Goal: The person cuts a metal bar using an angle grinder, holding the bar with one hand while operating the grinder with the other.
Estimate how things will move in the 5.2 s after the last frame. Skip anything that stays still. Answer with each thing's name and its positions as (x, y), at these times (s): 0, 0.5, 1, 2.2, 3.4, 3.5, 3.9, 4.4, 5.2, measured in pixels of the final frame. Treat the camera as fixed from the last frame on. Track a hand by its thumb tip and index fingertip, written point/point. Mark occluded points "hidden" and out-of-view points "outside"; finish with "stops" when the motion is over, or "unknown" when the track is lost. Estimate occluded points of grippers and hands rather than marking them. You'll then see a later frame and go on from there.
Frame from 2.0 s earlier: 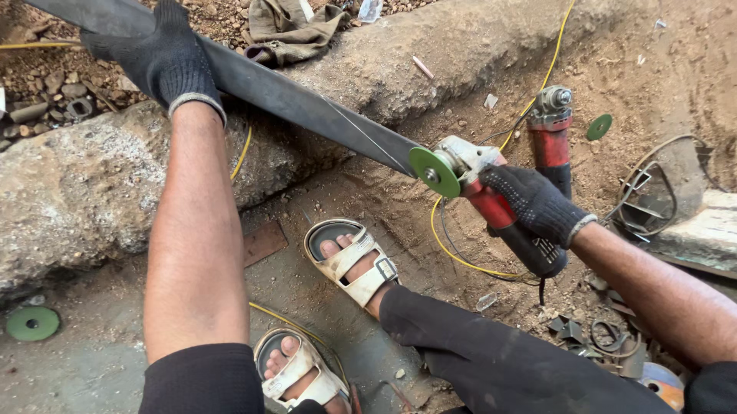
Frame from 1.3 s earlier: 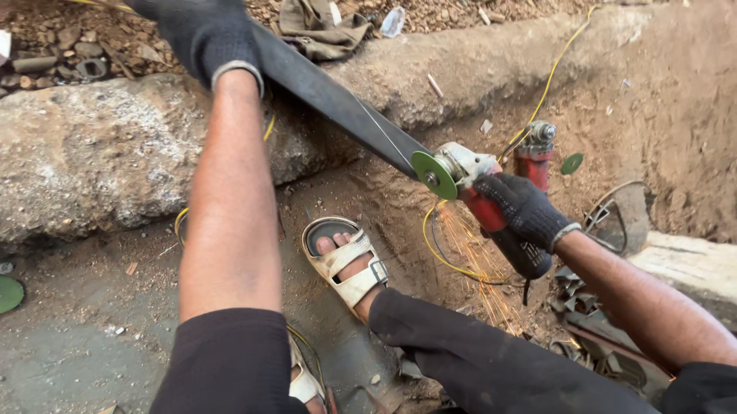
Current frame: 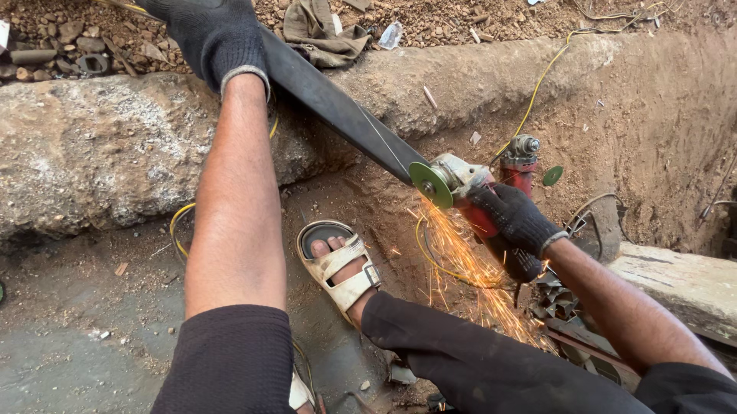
red and black angle grinder with green disc: (476, 214) (481, 223) (495, 187) (493, 189) (488, 202) stops
left hand: outside outside (392, 137)/(348, 103) (467, 255)/(443, 227) (272, 60)/(279, 23) (275, 58)/(280, 21) (274, 65)/(282, 26) (273, 65)/(283, 25) (272, 72)/(284, 22)
right hand: (483, 213)/(471, 195) (489, 206)/(479, 195) (547, 162)/(480, 169) (537, 159)/(499, 165) (489, 201)/(476, 174) (487, 196)/(475, 174) (487, 198)/(473, 174) (489, 194)/(474, 169) (483, 192)/(471, 175)

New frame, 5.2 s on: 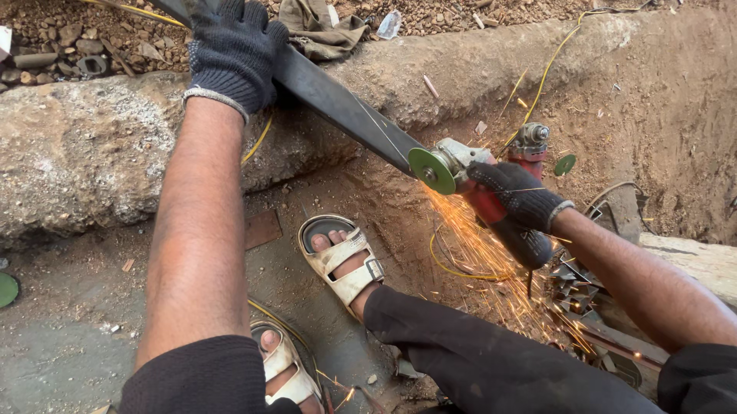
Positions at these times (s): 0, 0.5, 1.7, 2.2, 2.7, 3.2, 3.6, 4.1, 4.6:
red and black angle grinder with green disc: (485, 202) (490, 202) (489, 201) (491, 205) (491, 201) (492, 200) (492, 196) (491, 192) (500, 191)
right hand: (480, 196)/(468, 178) (485, 207)/(479, 178) (490, 196)/(475, 172) (491, 195)/(477, 171) (489, 210)/(479, 174) (491, 201)/(477, 172) (491, 194)/(476, 168) (490, 191)/(475, 160) (499, 175)/(491, 164)

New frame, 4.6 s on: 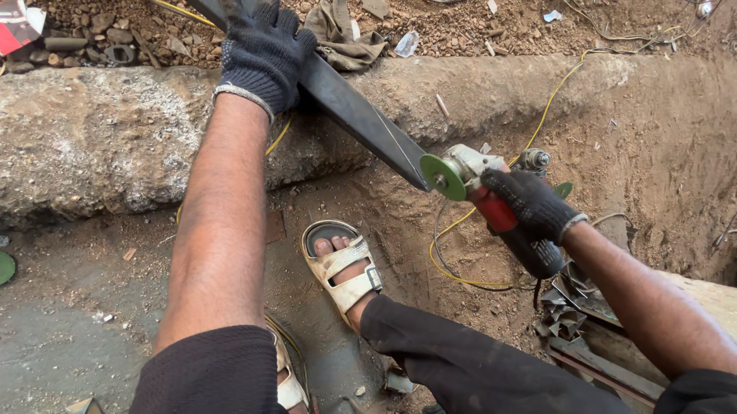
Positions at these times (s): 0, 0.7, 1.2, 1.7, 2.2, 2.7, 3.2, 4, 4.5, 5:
red and black angle grinder with green disc: (494, 210) (491, 212) (494, 216) (493, 212) (492, 209) (490, 208) (495, 209) (488, 201) (484, 197) (485, 195)
left hand: (291, 81)/(304, 39) (291, 87)/(304, 35) (293, 73)/(304, 41) (293, 76)/(304, 39) (292, 75)/(306, 36) (293, 77)/(307, 36) (294, 77)/(307, 34) (292, 69)/(304, 34) (295, 72)/(308, 27) (300, 66)/(309, 27)
right hand: (494, 195)/(487, 184) (494, 206)/(482, 183) (496, 211)/(483, 187) (497, 202)/(483, 185) (496, 199)/(483, 184) (493, 205)/(482, 179) (499, 192)/(485, 182) (491, 186)/(476, 172) (486, 194)/(476, 170) (487, 184)/(474, 165)

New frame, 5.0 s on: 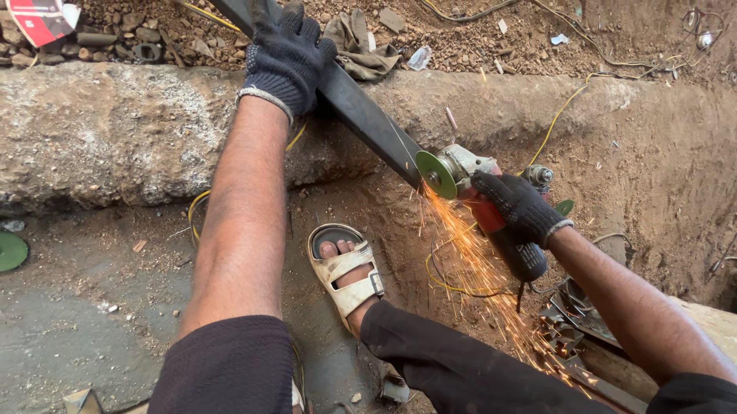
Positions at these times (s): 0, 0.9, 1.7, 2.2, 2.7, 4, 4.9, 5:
red and black angle grinder with green disc: (485, 212) (482, 206) (481, 200) (481, 197) (481, 192) (477, 183) (474, 174) (474, 172)
left hand: (312, 78)/(323, 43) (313, 78)/(326, 44) (317, 69)/(326, 43) (318, 72)/(330, 41) (322, 64)/(332, 40) (328, 62)/(337, 35) stops
right hand: (487, 201)/(475, 182) (484, 191)/(473, 177) (478, 187)/(471, 175) (482, 184)/(475, 170) (479, 184)/(470, 166) (479, 165)/(465, 151) (477, 163)/(467, 142) (478, 159)/(465, 137)

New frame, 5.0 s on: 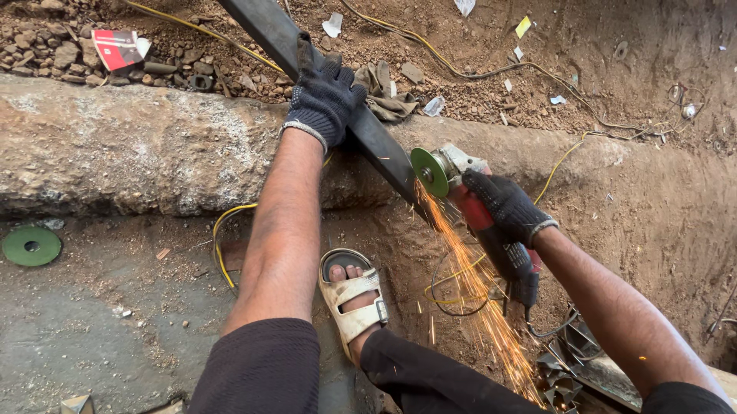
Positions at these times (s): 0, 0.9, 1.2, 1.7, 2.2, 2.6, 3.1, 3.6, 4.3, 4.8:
red and black angle grinder with green disc: (473, 212) (468, 202) (468, 199) (466, 196) (466, 195) (465, 192) (464, 189) (477, 215) (485, 248) (488, 256)
left hand: (347, 108)/(360, 88) (347, 107)/(362, 89) (347, 109)/(363, 88) (350, 106)/(363, 88) (352, 107)/(363, 89) (353, 106)/(364, 90) (356, 102)/(363, 90) (348, 105)/(361, 90) (331, 110)/(346, 84) (329, 118)/(345, 84)
right hand: (477, 200)/(465, 180) (473, 204)/(462, 172) (470, 187)/(459, 167) (470, 193)/(460, 164) (470, 183)/(459, 161) (467, 187)/(460, 159) (464, 182)/(459, 155) (478, 211)/(470, 182) (488, 240)/(479, 229) (489, 246)/(479, 227)

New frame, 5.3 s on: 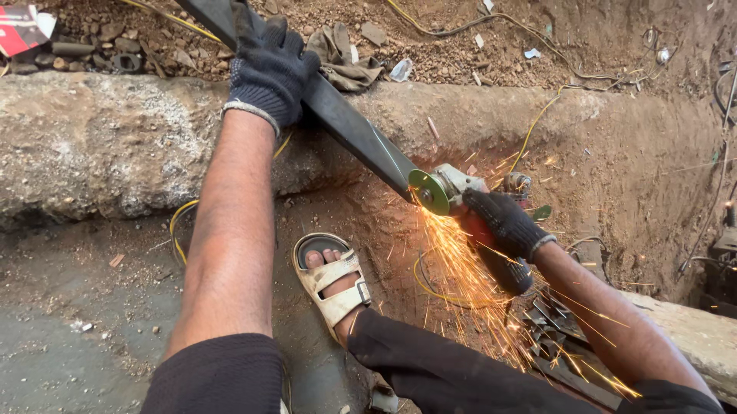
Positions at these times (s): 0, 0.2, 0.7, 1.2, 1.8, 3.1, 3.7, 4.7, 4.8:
red and black angle grinder with green disc: (476, 228) (473, 225) (497, 239) (523, 248) (514, 244) (470, 234) (467, 236) (466, 230) (467, 228)
left hand: (296, 93)/(308, 57) (295, 92)/(309, 55) (351, 168)/(350, 143) (492, 342)/(460, 293) (483, 344)/(447, 307) (275, 108)/(290, 58) (276, 109)/(292, 61) (284, 104)/(293, 60) (285, 103)/(294, 60)
right hand: (473, 219)/(465, 195) (481, 190)/(466, 208) (563, 226)/(492, 209) (584, 247)/(513, 215) (578, 220)/(508, 210) (472, 232)/(458, 207) (472, 239)/(459, 210) (465, 237)/(456, 205) (463, 238)/(456, 204)

